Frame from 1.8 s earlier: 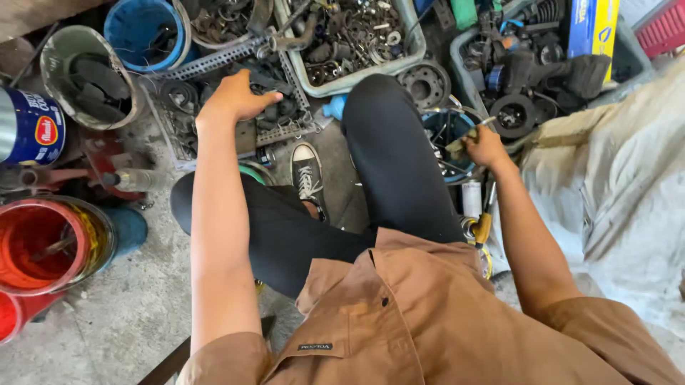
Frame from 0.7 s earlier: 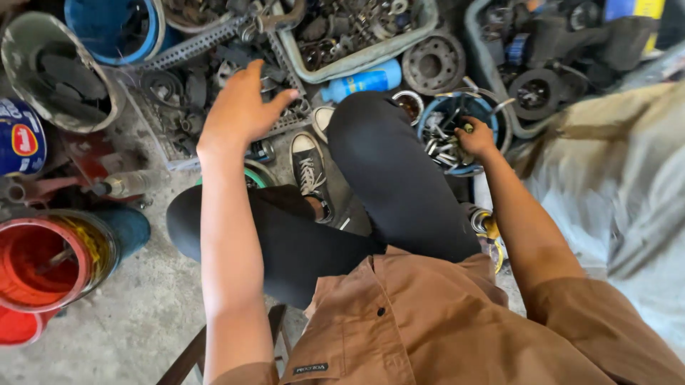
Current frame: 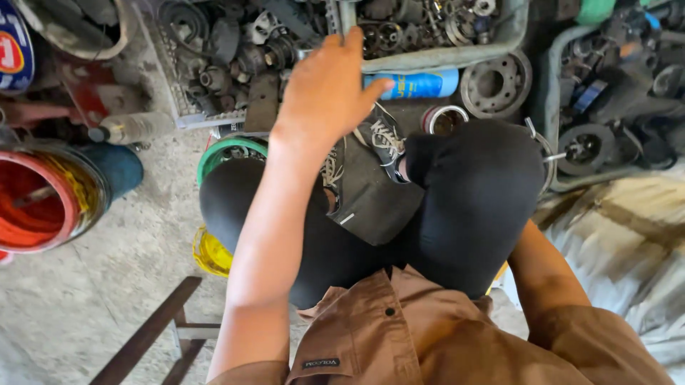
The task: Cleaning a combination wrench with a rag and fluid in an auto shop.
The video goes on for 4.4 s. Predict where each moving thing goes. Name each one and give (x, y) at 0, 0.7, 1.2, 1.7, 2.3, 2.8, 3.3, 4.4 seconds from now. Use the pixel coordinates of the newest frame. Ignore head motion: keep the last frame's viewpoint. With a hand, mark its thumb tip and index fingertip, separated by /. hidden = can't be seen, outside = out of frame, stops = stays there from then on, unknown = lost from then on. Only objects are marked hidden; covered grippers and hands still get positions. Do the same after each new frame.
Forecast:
pale green rag: hidden hidden hidden (539, 161) (507, 176) (571, 170) hidden outside
L-shaped metal socket wrench: hidden hidden hidden hidden hidden (533, 136) hidden outside
left hand: (387, 84)/(351, 35) (381, 87)/(337, 42) (376, 89)/(337, 43) (369, 95)/(331, 45) (369, 97)/(331, 48) (384, 85)/(352, 31) (340, 62)/outside outside
right hand: (476, 137)/(486, 131) (472, 120)/(477, 112) (510, 147)/(509, 141) (539, 147)/(546, 146) (496, 175)/(495, 169) (561, 148)/(562, 155) unknown

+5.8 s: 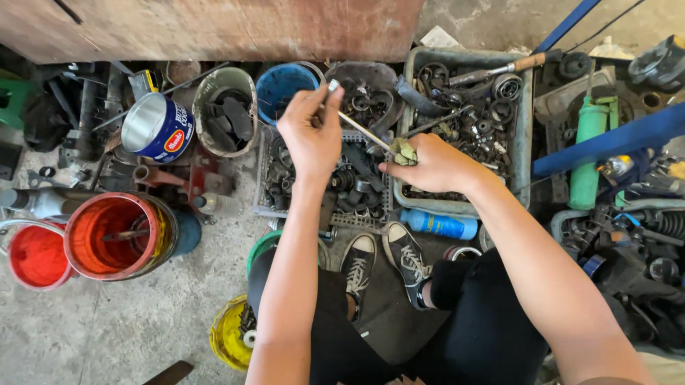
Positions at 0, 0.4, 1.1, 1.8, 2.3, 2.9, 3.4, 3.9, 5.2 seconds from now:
pale green rag: (404, 152) (402, 160) (412, 139) (408, 134) (403, 132) (423, 120) (438, 103) (422, 89) (393, 136)
L-shaped metal socket wrench: (362, 128) (360, 126) (391, 149) (381, 139) (376, 138) (385, 120) (365, 82) (408, 105) (397, 114)
left hand: (338, 92)/(333, 86) (345, 102)/(358, 93) (402, 154)/(393, 144) (392, 148)/(392, 142) (387, 140)/(386, 130) (383, 129)/(370, 133) (354, 106)/(358, 109) (396, 124)/(402, 116) (381, 124)/(374, 113)
right hand: (383, 173)/(400, 172) (381, 172)/(397, 169) (399, 133)/(393, 144) (391, 137)/(392, 123) (399, 130)/(400, 130) (430, 97)/(423, 121) (453, 85)/(442, 91) (419, 109)/(418, 79) (394, 129)/(386, 125)

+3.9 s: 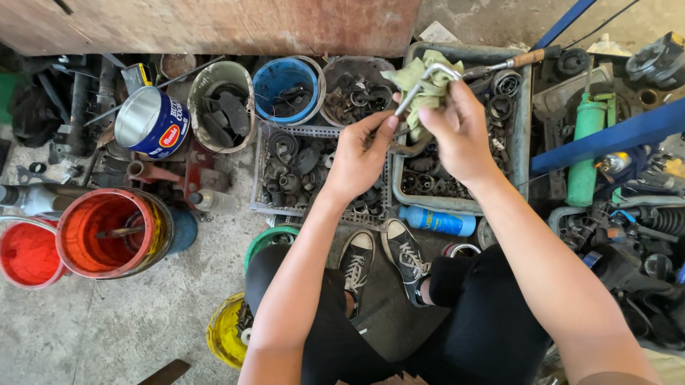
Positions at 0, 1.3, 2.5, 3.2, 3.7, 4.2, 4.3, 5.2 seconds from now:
pale green rag: (422, 86) (391, 134) (387, 169) (345, 184) (374, 178) (404, 155) (406, 116) (444, 83)
L-shaped metal socket wrench: (407, 102) (395, 111) (255, 128) (297, 128) (339, 135) (411, 196) (398, 139) (413, 131)
left hand: (394, 121)/(400, 113) (380, 121)/(372, 110) (215, 79)/(221, 70) (295, 92)/(306, 83) (310, 90)/(319, 91) (387, 125)/(395, 107) (411, 139)/(386, 86) (400, 146)/(397, 150)
right hand: (418, 106)/(418, 76) (393, 126)/(384, 122) (380, 143)/(365, 162) (344, 196)/(353, 191) (367, 177)/(362, 189) (396, 152)/(388, 166) (403, 129)/(391, 129) (439, 82)/(449, 79)

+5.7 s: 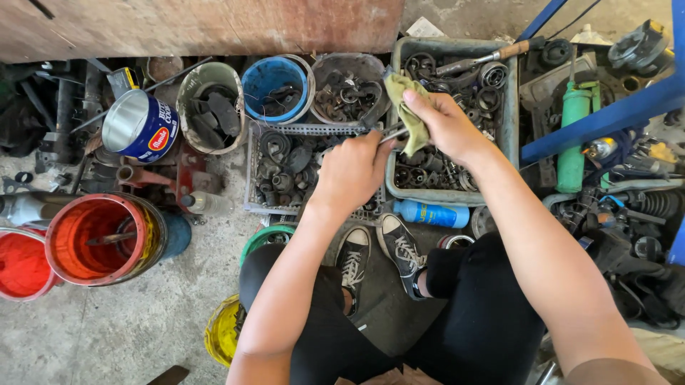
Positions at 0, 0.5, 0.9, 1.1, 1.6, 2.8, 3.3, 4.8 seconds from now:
pale green rag: (408, 109) (408, 97) (414, 89) (403, 111) (541, 204) (525, 342) (524, 343) (453, 106)
L-shaped metal socket wrench: (392, 135) (384, 131) (385, 123) (387, 125) (464, 172) hidden hidden hidden
left hand: (392, 144)/(378, 148) (391, 134)/(379, 138) (393, 129)/(378, 137) (390, 132)/(373, 140) (402, 174)/(386, 152) (383, 181)/(363, 156) (375, 177)/(351, 152) (386, 155)/(374, 160)
right hand: (410, 96)/(404, 122) (424, 79)/(406, 108) (410, 93)/(411, 58) (395, 119)/(391, 91) (531, 199)/(545, 202) (521, 346)/(532, 344) (517, 348)/(535, 346) (433, 114)/(438, 92)

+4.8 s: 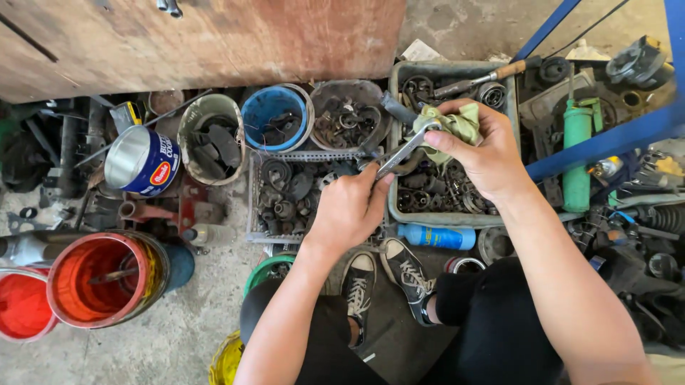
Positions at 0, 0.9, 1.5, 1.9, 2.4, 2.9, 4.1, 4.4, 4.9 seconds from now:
pale green rag: (449, 128) (452, 131) (455, 130) (431, 140) (432, 143) (431, 143) (435, 135) stops
silver combination wrench: (396, 158) (375, 147) (378, 150) (379, 157) (381, 158) (378, 157) stops
left hand: (388, 177)/(376, 183) (377, 169)/(368, 175) (373, 166)/(366, 174) (380, 170)/(373, 179) (379, 172)/(371, 178) (373, 170)/(363, 178) (375, 173)/(367, 178) stops
right hand: (431, 137)/(434, 116) (449, 126)/(449, 105) (431, 126)/(446, 123) (408, 135)/(419, 124) (413, 134)/(424, 127) (417, 134)/(419, 124) (414, 132)/(423, 121) (411, 137)/(419, 126) (417, 135)/(427, 120)

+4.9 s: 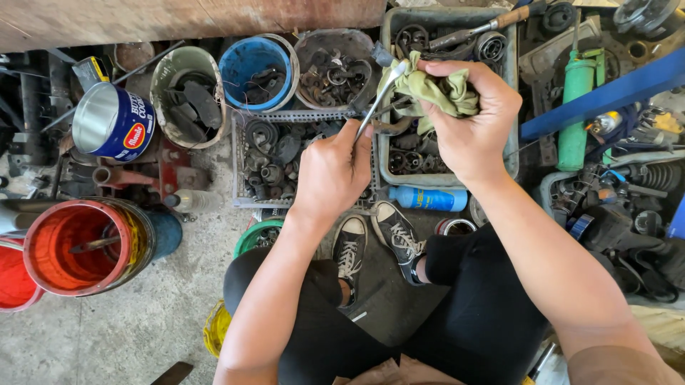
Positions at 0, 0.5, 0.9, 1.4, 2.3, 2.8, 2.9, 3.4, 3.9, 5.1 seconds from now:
pale green rag: (437, 92) (437, 92) (425, 110) (435, 119) (418, 114) (427, 105) (428, 102) (403, 123) (403, 141) (395, 143)
silver combination wrench: (369, 114) (374, 117) (376, 130) (379, 140) (362, 135) (367, 131) (370, 131) (364, 178) (358, 157) (370, 150)
left hand: (369, 130)/(362, 137) (372, 134)/(365, 140) (378, 145)/(369, 153) (381, 152)/(370, 162) (361, 146)/(340, 155) (368, 143)/(347, 150) (373, 146)/(351, 150) (361, 124)/(388, 152) (342, 123)/(370, 164) (370, 135)/(370, 141)
right hand: (417, 88)/(429, 70) (411, 89)/(431, 67) (417, 101)/(412, 79) (419, 113)/(410, 88) (402, 123)/(392, 108) (411, 106)/(396, 97) (414, 103)/(401, 99) (380, 137)/(385, 116) (386, 141)/(386, 124) (383, 140)/(377, 136)

